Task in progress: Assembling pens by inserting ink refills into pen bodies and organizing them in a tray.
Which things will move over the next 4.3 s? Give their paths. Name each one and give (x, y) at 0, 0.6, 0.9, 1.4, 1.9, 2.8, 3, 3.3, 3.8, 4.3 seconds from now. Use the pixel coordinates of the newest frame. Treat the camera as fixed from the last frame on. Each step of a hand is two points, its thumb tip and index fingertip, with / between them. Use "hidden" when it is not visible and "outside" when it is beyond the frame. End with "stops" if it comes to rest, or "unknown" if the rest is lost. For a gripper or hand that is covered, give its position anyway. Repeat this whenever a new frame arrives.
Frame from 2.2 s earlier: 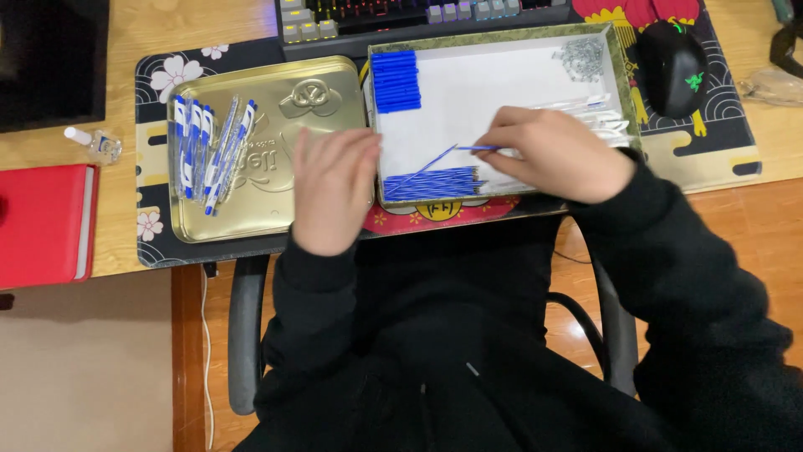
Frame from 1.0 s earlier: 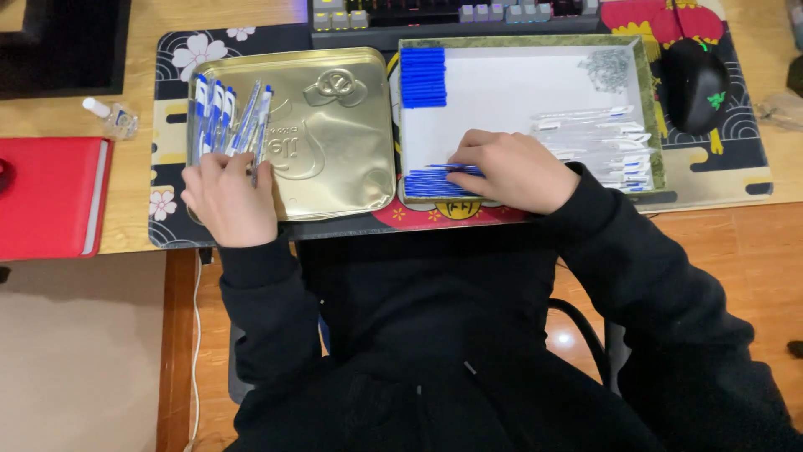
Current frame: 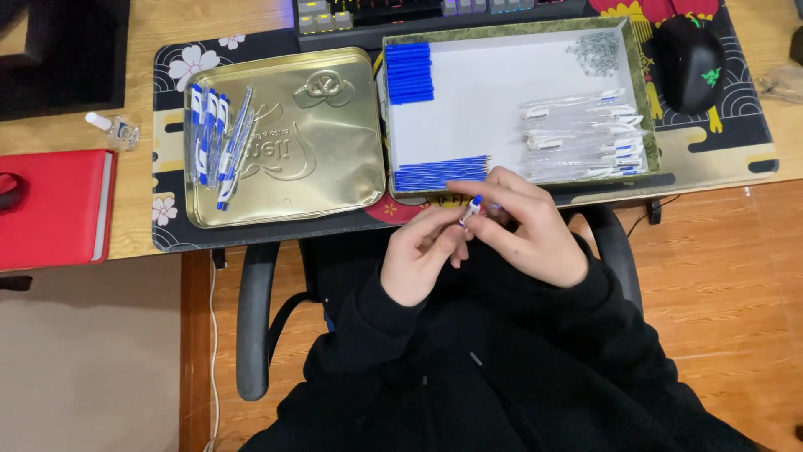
thin blue ink refill: (494, 207) (502, 254) (526, 237) (533, 215) (551, 212) (420, 33) (437, 25) (434, 46) (448, 32) (489, 215)
clear pen with white clip: (467, 218) (433, 209) (451, 226) (455, 226) (481, 230) (480, 233) (479, 234) (481, 234) (473, 228) (426, 210)
short blue pen plunger: (476, 201) (401, 195) (442, 221) (457, 221) (499, 217) (409, 47) (406, 47) (406, 47) (406, 47) hidden
left hand: (455, 227)/(466, 212) (431, 209)/(432, 193) (463, 232)/(450, 214) (462, 234)/(452, 215) (480, 237)/(482, 227) (477, 242)/(481, 230) (476, 242)/(481, 230) (477, 243)/(481, 229) (469, 236)/(471, 223) (406, 208)/(396, 191)
right hand: (465, 214)/(453, 185) (456, 228)/(440, 217) (475, 224)/(459, 226) (531, 196)/(481, 217) (502, 202)/(492, 203) (408, 55)/(417, 52) (442, 36)/(440, 37) (429, 61)/(435, 67) (448, 42)/(435, 53) (473, 229)/(453, 207)

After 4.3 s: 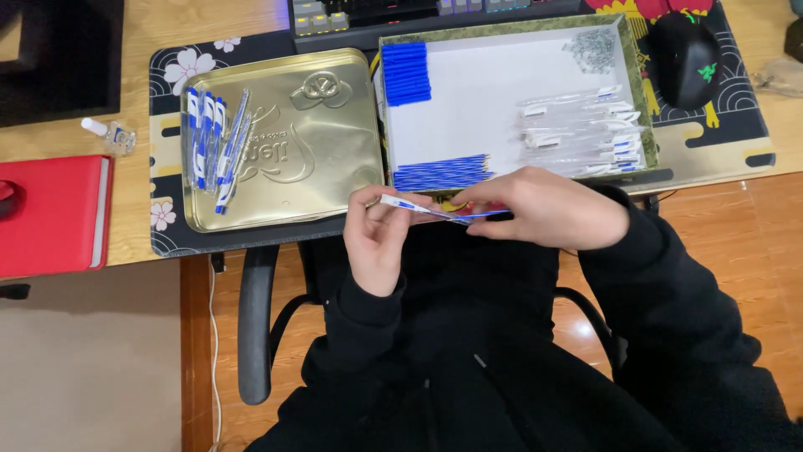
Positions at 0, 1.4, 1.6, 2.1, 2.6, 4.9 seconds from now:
thin blue ink refill: (487, 213) (607, 71) (670, 13) (645, 25) (608, 123) hidden
clear pen with white clip: (424, 210) (564, 105) (653, 59) (648, 55) (596, 122) hidden
thin blue ink refill: hidden (462, 159) (444, 163) (444, 164) hidden hidden
left hand: (404, 209)/(394, 191) (419, 201)/(419, 187) (398, 176)/(401, 166) (394, 173)/(400, 158) (451, 183)/(437, 159) unknown
right hand: (471, 228)/(451, 206) (536, 89)/(547, 114) (618, 18)/(636, 28) (614, 47)/(630, 29) (591, 142)/(586, 121) unknown

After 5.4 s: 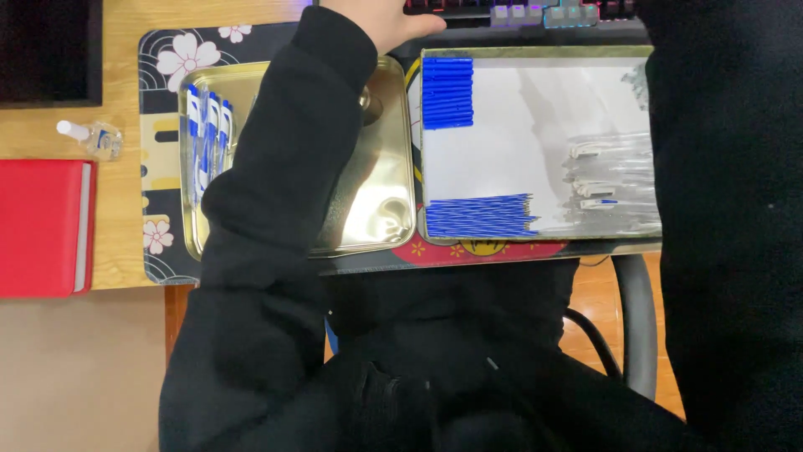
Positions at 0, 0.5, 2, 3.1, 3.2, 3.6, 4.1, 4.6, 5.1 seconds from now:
thin blue ink refill: hidden hidden (618, 263) (599, 358) (588, 359) (583, 361) (592, 332) (645, 312) (636, 309)
clear pen with white clip: (247, 191) (247, 191) (412, 272) (520, 309) (515, 304) (504, 302) (508, 309) (513, 306) (538, 317)
short blue pen plunger: hidden hidden hidden (480, 275) (473, 274) (463, 281) (491, 307) (513, 293) (570, 311)

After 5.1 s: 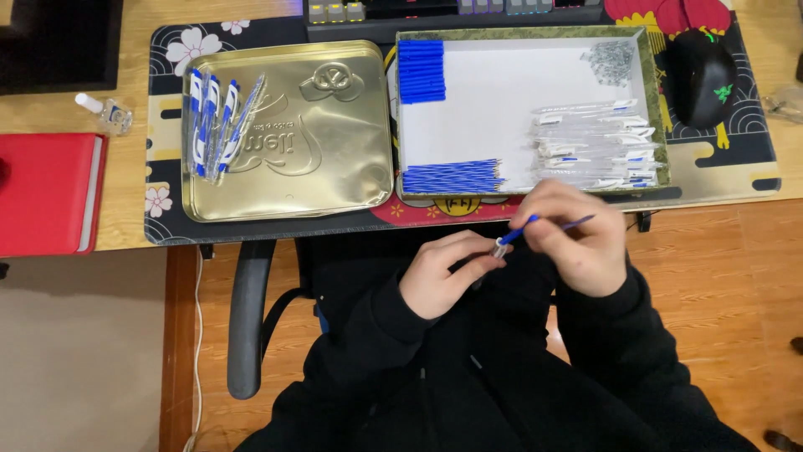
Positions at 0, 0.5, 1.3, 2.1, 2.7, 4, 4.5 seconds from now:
thin blue ink refill: (575, 223) (443, 20) (449, 32) (539, 180) (533, 107) hidden (649, 24)
clear pen with white clip: (498, 251) (491, 249) (489, 244) (474, 204) (466, 157) hidden hidden
short blue pen plunger: (518, 230) (415, 47) (417, 46) hidden hidden hidden hidden
left hand: (497, 253)/(504, 243) (489, 259)/(499, 243) (486, 256)/(495, 232) (430, 216)/(438, 199) (442, 225)/(447, 216) (424, 171)/(421, 160) (438, 167)/(426, 155)
right hand: (521, 212)/(512, 216) (435, 43)/(441, 43) (452, 44)/(459, 50) (513, 211)/(500, 190) (504, 125)/(499, 145) unknown

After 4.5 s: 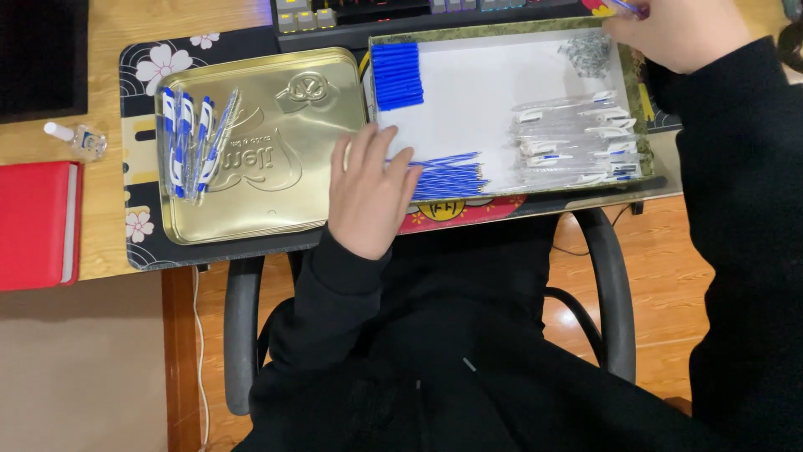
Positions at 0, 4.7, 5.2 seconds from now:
thin blue ink refill: (626, 6) hidden outside

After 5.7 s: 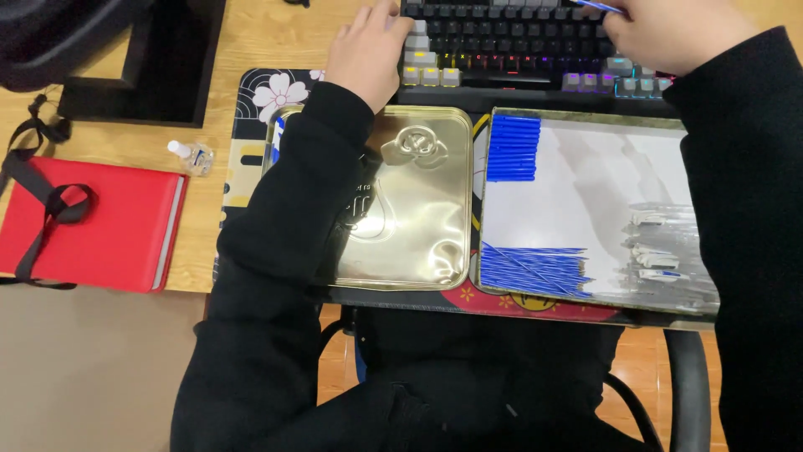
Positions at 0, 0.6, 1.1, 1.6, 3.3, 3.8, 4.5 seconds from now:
thin blue ink refill: (600, 6) (546, 26) (544, 21) (541, 30) hidden hidden outside
left hand: (376, 58)/(406, 27) (389, 67)/(415, 62) (406, 58)/(432, 46) (415, 42)/(446, 24) (425, 52)/(450, 41) (487, 41)/(518, 30) (315, 151)/(304, 177)
right hand: (611, 12)/(612, 19) (550, 33)/(529, 36) (543, 33)/(525, 35) (544, 41)/(527, 38) unknown

